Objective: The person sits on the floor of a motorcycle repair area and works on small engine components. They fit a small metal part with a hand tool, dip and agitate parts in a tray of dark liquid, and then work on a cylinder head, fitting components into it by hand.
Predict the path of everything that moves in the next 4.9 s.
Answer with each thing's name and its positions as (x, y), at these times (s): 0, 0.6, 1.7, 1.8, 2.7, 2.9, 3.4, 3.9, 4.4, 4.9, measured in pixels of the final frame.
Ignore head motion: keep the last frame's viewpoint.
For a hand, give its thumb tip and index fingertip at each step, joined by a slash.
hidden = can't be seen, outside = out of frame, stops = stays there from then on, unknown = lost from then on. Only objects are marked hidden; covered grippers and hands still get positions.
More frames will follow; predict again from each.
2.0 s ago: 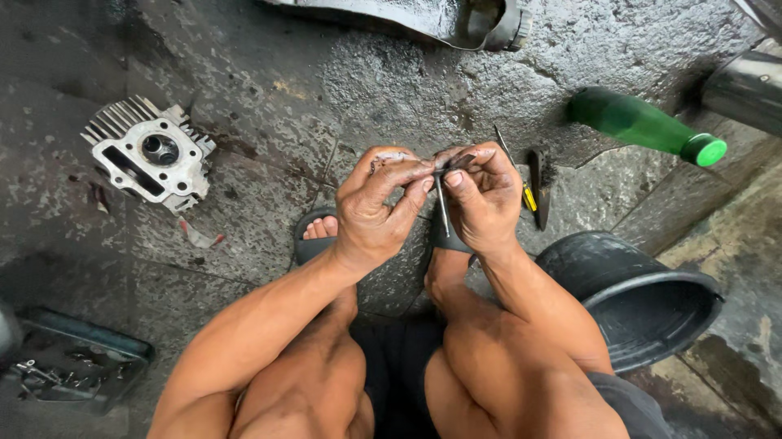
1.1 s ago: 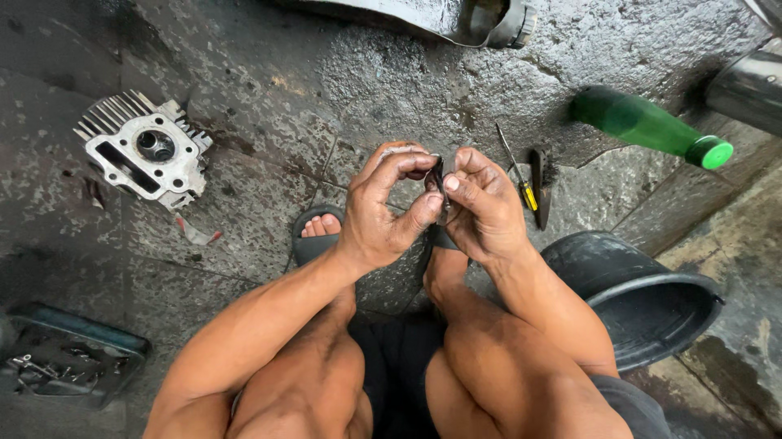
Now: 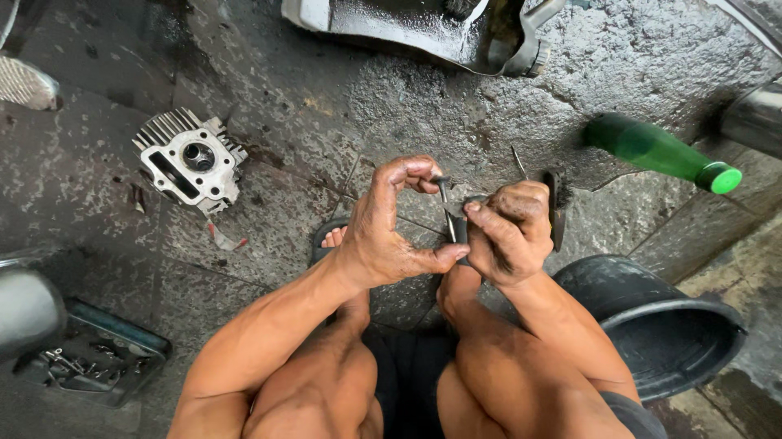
metal engine valve: (447, 212) (440, 219) (431, 226) (430, 225) (427, 223) (424, 217) (421, 226) (421, 222) (416, 221) (419, 229)
small dark piece of sandpaper: (474, 201) (448, 194) (443, 196) (444, 222) (441, 202) (441, 195) (438, 203) (434, 207) (440, 199) (446, 216)
left hand: (461, 253)/(423, 165) (455, 256)/(423, 167) (430, 279)/(409, 194) (429, 277)/(407, 194) (423, 275)/(399, 185) (424, 268)/(404, 175) (424, 265)/(412, 174) (421, 264)/(415, 174) (420, 268)/(410, 164) (425, 279)/(407, 145)
right hand: (470, 207)/(472, 208) (449, 214)/(454, 204) (448, 212)/(448, 212) (454, 210)/(451, 210) (449, 209)/(451, 208) (451, 210)/(450, 206) (448, 217)/(439, 207) (450, 215)/(442, 204) (454, 210)/(447, 202) (450, 226)/(440, 214)

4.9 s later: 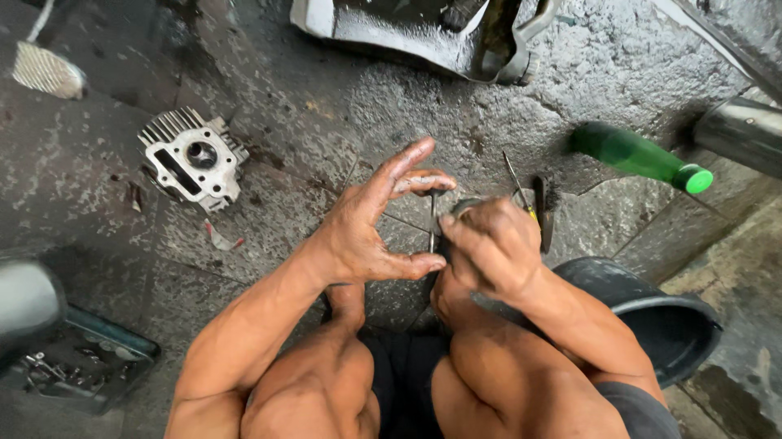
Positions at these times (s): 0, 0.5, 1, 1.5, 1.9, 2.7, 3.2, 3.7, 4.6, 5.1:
metal engine valve: (433, 221) (430, 217) (444, 223) (447, 238) (447, 215) (446, 213) (442, 213) (436, 217) stops
small dark piece of sandpaper: (457, 210) (451, 192) (467, 198) (479, 204) (464, 193) (460, 204) (454, 196) (447, 206) (460, 204) (448, 209)
left hand: (436, 270)/(424, 141) (435, 264)/(425, 142) (445, 270)/(423, 160) (449, 273)/(457, 181) (450, 268)/(444, 176) (448, 262)/(441, 168) (445, 259)/(445, 172) (439, 262)/(422, 131) (442, 263)/(421, 158) (428, 263)/(411, 174)
right hand: (460, 220)/(452, 207) (465, 207)/(461, 198) (470, 208)/(479, 183) (463, 221)/(478, 197) (476, 197)/(470, 181) (472, 198)/(468, 194) (468, 201)/(465, 200) (454, 224)/(446, 204) (463, 207)/(461, 203) (457, 207)/(456, 197)

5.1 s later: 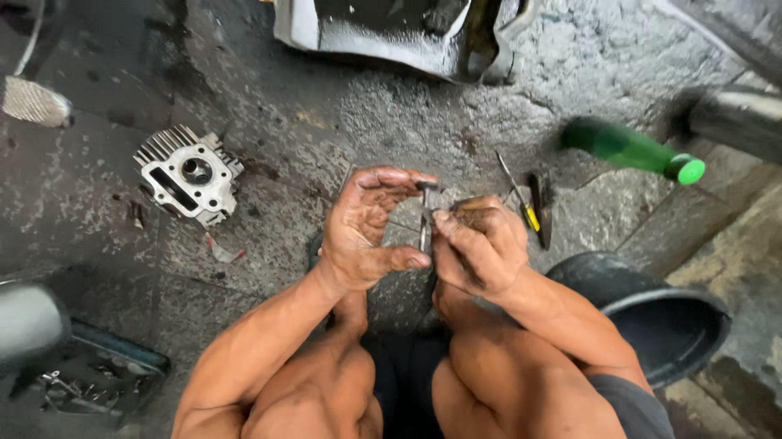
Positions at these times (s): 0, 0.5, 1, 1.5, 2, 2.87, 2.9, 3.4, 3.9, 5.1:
metal engine valve: (425, 217) (417, 219) (411, 209) (411, 206) (415, 207) (415, 203) (414, 201) (417, 199) (440, 195) (451, 198)
small dark piece of sandpaper: (437, 213) (434, 196) (430, 187) (429, 189) (429, 181) (463, 222) (467, 220) (461, 206) (458, 152) (448, 161)
left hand: (420, 267)/(400, 181) (410, 264)/(387, 189) (396, 257)/(395, 186) (402, 254)/(395, 157) (410, 259)/(412, 161) (408, 256)/(417, 159) (406, 255)/(416, 158) (411, 254)/(426, 159) (446, 249)/(431, 155) (426, 187)/(426, 176)
right hand: (448, 211)/(444, 202) (445, 204)/(444, 201) (439, 201)/(444, 198) (438, 191)/(448, 185) (444, 201)/(445, 193) (448, 198)/(459, 192) (450, 198)/(463, 193) (442, 188)/(454, 181) (450, 173)/(470, 160) (454, 173)/(462, 162)

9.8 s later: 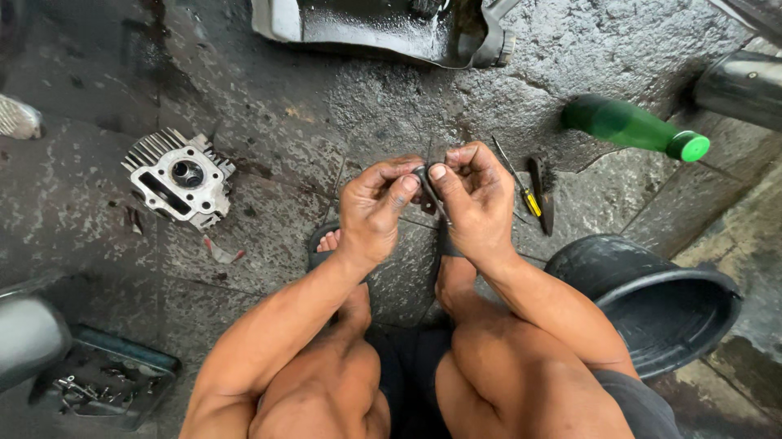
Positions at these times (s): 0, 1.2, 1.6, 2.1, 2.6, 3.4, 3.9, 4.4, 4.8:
metal engine valve: (434, 196) (430, 195) (428, 195) (438, 206) (432, 215) (437, 208) (432, 221) (435, 207) (437, 208)
small dark piece of sandpaper: (436, 156) (438, 157) (437, 161) (436, 172) (427, 185) (437, 174) (428, 189) (438, 175) (436, 176)
left hand: (411, 181)/(416, 169) (411, 184)/(415, 171) (406, 183)/(412, 169) (415, 193)/(419, 188) (412, 199)/(413, 197) (416, 196)/(423, 187) (417, 202)/(421, 201) (417, 193)/(424, 185) (418, 194)/(424, 193)
right hand: (436, 170)/(447, 166) (441, 174)/(446, 165) (434, 176)/(446, 171) (435, 185)/(449, 185) (431, 195)/(441, 192) (438, 187)/(449, 187) (434, 198)/(442, 193) (440, 185)/(451, 183) (440, 190)/(449, 189)

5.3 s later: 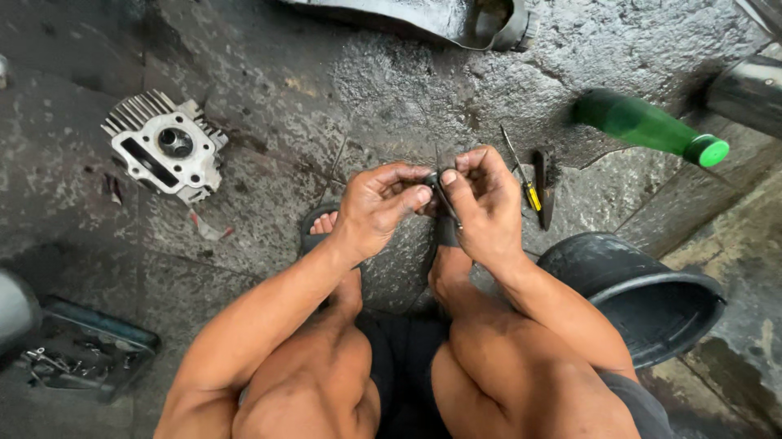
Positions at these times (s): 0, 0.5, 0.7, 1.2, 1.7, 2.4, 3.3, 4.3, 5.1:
metal engine valve: (444, 201) (438, 210) (434, 203) (426, 179) (410, 173) (423, 174) (414, 174) (414, 160) (450, 204)
small dark piece of sandpaper: (445, 163) (435, 174) (442, 172) (475, 177) (474, 166) (434, 154) (413, 165) (454, 151) (466, 153)
left hand: (422, 192)/(428, 177) (421, 189)/(423, 186) (418, 182)/(421, 177) (413, 182)/(409, 163) (413, 180)/(421, 173) (423, 186)/(417, 177) (423, 183)/(419, 182) (404, 167)/(414, 181) (426, 184)/(430, 171)
right hand: (444, 177)/(454, 173) (438, 184)/(446, 179) (442, 177)/(447, 172) (440, 196)/(454, 174) (458, 181)/(457, 170) (445, 169)/(427, 141) (429, 183)/(414, 160) (451, 180)/(439, 153) (456, 175)/(452, 166)

